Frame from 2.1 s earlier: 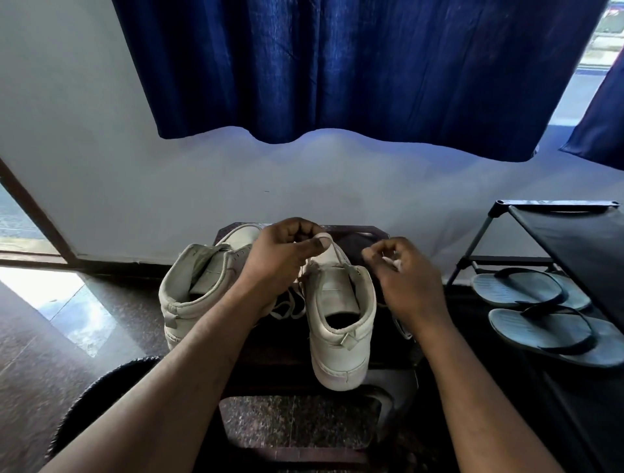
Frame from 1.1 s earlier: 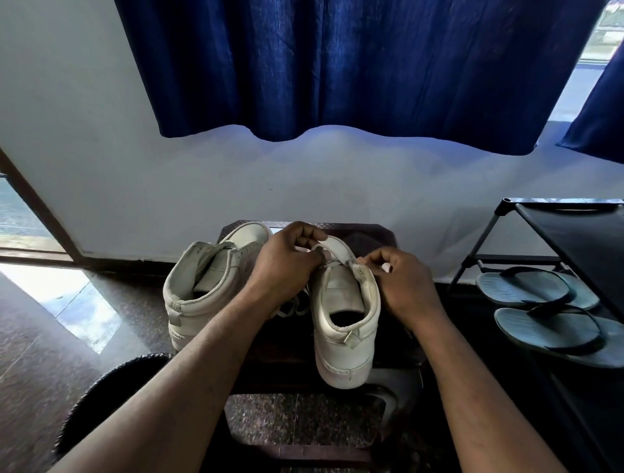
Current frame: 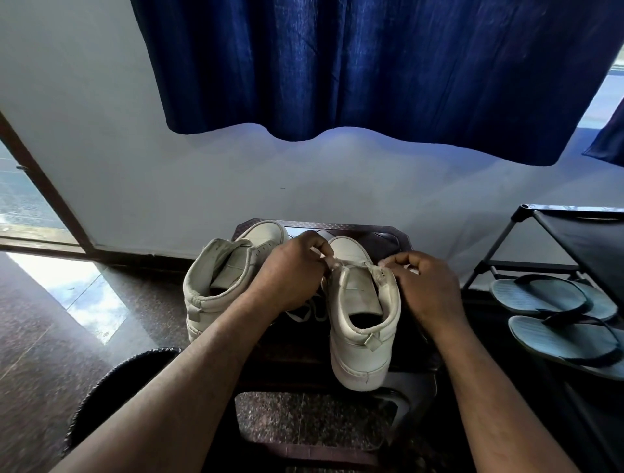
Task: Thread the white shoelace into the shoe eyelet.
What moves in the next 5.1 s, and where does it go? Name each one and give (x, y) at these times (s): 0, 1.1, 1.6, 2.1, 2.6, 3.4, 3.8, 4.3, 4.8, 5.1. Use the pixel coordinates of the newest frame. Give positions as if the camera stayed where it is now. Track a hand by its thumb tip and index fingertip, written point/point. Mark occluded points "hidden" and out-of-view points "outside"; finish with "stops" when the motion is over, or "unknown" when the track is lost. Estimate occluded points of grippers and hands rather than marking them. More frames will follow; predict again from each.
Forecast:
white shoelace: (356, 264) (366, 268) (374, 270) (372, 270) (374, 271) (361, 269) (354, 269) (356, 271) (386, 266) (392, 254)
left hand: (323, 261)/(331, 261) (358, 260)/(358, 265) (366, 263)/(366, 270) (361, 261)/(368, 270) (361, 262)/(366, 274) (345, 260)/(330, 279) (321, 262)/(326, 266) (320, 265)/(319, 265) (357, 241)/(353, 248) (390, 239)/(401, 237)
right hand: (382, 263)/(381, 269) (374, 263)/(379, 270) (377, 274)/(383, 273) (381, 261)/(384, 271) (380, 270)/(381, 281) (384, 266)/(381, 280) (393, 264)/(395, 283) (394, 267)/(391, 283) (414, 246)/(412, 249) (418, 243)/(411, 237)

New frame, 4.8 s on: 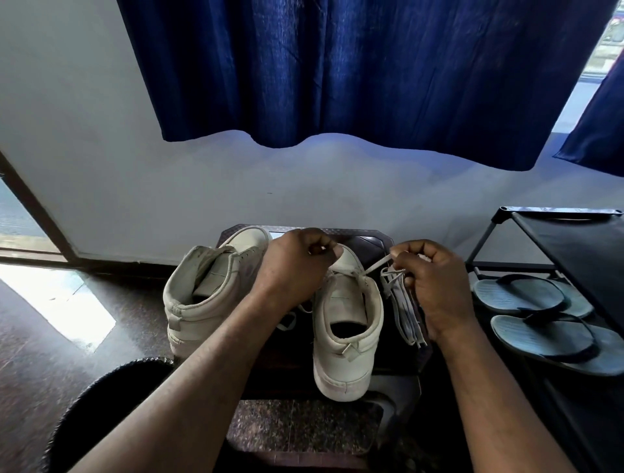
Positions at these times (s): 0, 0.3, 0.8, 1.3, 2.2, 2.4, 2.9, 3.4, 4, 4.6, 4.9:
white shoelace: (369, 269) (373, 258) (377, 264) (377, 248) (378, 247) (381, 242) (367, 237) (366, 236) (364, 242) (377, 245) (382, 243)
left hand: (339, 246)/(336, 253) (372, 243)/(382, 241) (372, 258)/(369, 267) (366, 246)/(362, 258) (335, 248)/(338, 255) (334, 238)/(336, 232) (333, 235)/(336, 231) (347, 244)/(358, 228) (328, 232)/(325, 238) (347, 238)/(348, 248) (347, 230)/(339, 236)
right hand: (396, 250)/(394, 252) (398, 246)/(390, 241) (383, 271)/(373, 272) (398, 248)/(396, 244) (414, 236)/(413, 252) (426, 233)/(418, 247) (406, 239)/(395, 253) (405, 236)/(395, 253) (405, 237)/(396, 256) (404, 234)/(402, 257) (441, 226)/(435, 237)

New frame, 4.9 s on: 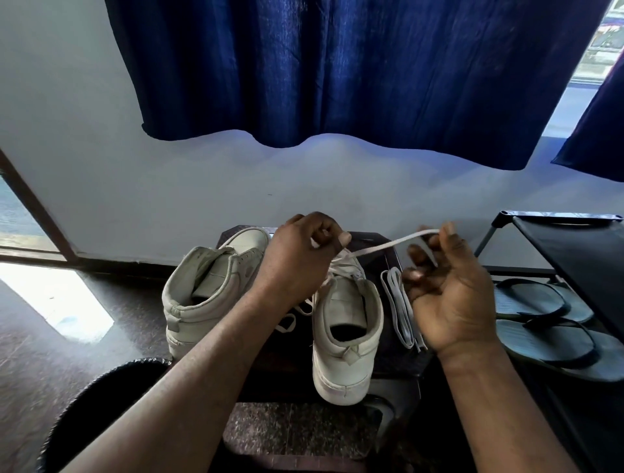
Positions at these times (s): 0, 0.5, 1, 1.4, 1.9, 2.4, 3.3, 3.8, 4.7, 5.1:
white shoelace: (382, 246) (326, 261) (325, 267) (333, 268) (333, 264) (334, 265) (337, 272) (343, 275) (357, 265) (365, 262)
left hand: (347, 232)/(339, 239) (331, 273)/(319, 283) (319, 277)/(319, 284) (332, 271)/(325, 281) (328, 271)/(330, 284) (311, 273)/(318, 270) (313, 284)/(321, 287) (317, 284)/(328, 286) (299, 288)/(312, 288) (298, 289)/(313, 288)
right hand: (442, 230)/(436, 241) (336, 265)/(337, 258) (332, 279)/(341, 273) (337, 282)/(346, 280) (338, 281)/(343, 281) (344, 273)/(350, 275) (346, 269)/(346, 271) (348, 267)/(348, 264) (397, 240)/(396, 232) (409, 239)/(409, 224)

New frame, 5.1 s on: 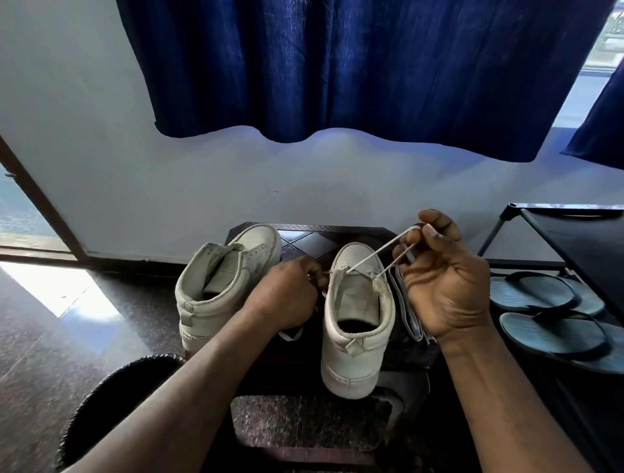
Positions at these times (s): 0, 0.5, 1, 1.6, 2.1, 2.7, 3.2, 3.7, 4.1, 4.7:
white shoelace: (374, 256) (368, 258) (353, 268) (349, 270) (342, 271) (340, 270) (343, 261) (362, 258) (396, 247) (362, 262)
left hand: (307, 284)/(323, 283) (305, 285)/(319, 283) (307, 286)/(316, 286) (312, 282)/(324, 284) (307, 287)/(321, 290) (322, 284)/(325, 288) (337, 246)/(353, 238) (345, 249)/(358, 237) (362, 259)/(367, 263) (365, 255)/(368, 263)
right hand: (418, 232)/(419, 217) (399, 238)/(398, 225) (372, 254)/(369, 243) (365, 266)/(360, 255) (368, 263)/(361, 260) (366, 278)/(358, 276) (368, 251)/(361, 251) (377, 245)/(374, 245) (459, 223)/(455, 222) (370, 248)/(362, 259)

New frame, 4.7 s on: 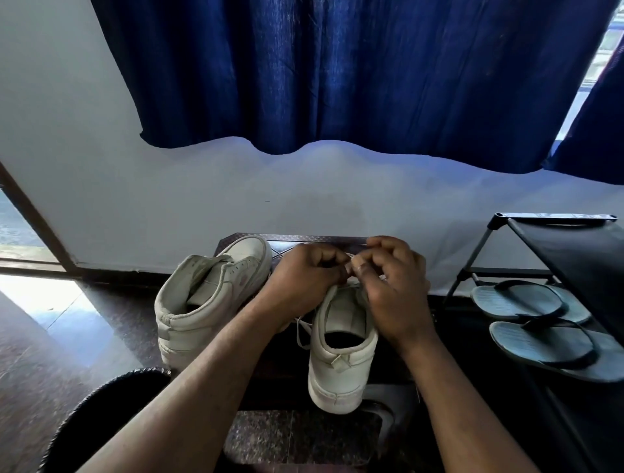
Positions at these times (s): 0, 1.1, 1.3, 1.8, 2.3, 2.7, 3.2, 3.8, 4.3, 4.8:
white shoelace: (349, 273) (356, 252) (361, 260) (360, 272) (354, 262) (359, 253) (369, 258) (366, 261) (353, 260) (355, 264)
left hand: (352, 266)/(354, 274) (320, 244)/(320, 258) (342, 241)/(339, 259) (359, 262)/(358, 267) (337, 256)/(343, 256) (348, 255)/(359, 238) (358, 256)/(366, 253) (360, 259)/(366, 255) (340, 253)/(345, 249) (350, 258)/(355, 267)
right hand: (356, 259)/(349, 270) (409, 251)/(404, 258) (397, 252)/(390, 266) (369, 256)/(359, 270) (363, 255)/(358, 274) (380, 255)/(371, 269) (377, 254)/(369, 270) (377, 255)/(369, 271) (376, 259)/(366, 276) (363, 266)/(357, 276)

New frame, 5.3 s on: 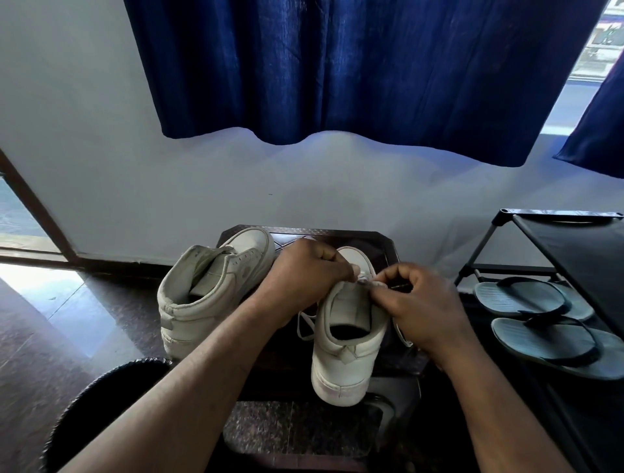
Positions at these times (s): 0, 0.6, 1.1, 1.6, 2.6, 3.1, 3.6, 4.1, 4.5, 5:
white high-top sneaker: (349, 327) (359, 330) (337, 327) stops
left hand: (357, 268)/(349, 280) (362, 277)/(348, 288) (354, 270)/(341, 283) (349, 274)/(343, 285) (347, 275)/(345, 283) (348, 276)/(343, 283) (345, 276)/(341, 284) (347, 274)/(340, 282) stops
right hand: (367, 283)/(374, 286) (380, 276)/(376, 279) (361, 289)/(356, 286) (391, 266)/(394, 269) (385, 275)/(389, 280) (377, 279)/(377, 283) (370, 281)/(376, 286) (372, 285)/(374, 290) (360, 281)/(363, 284) (360, 284)/(363, 284)

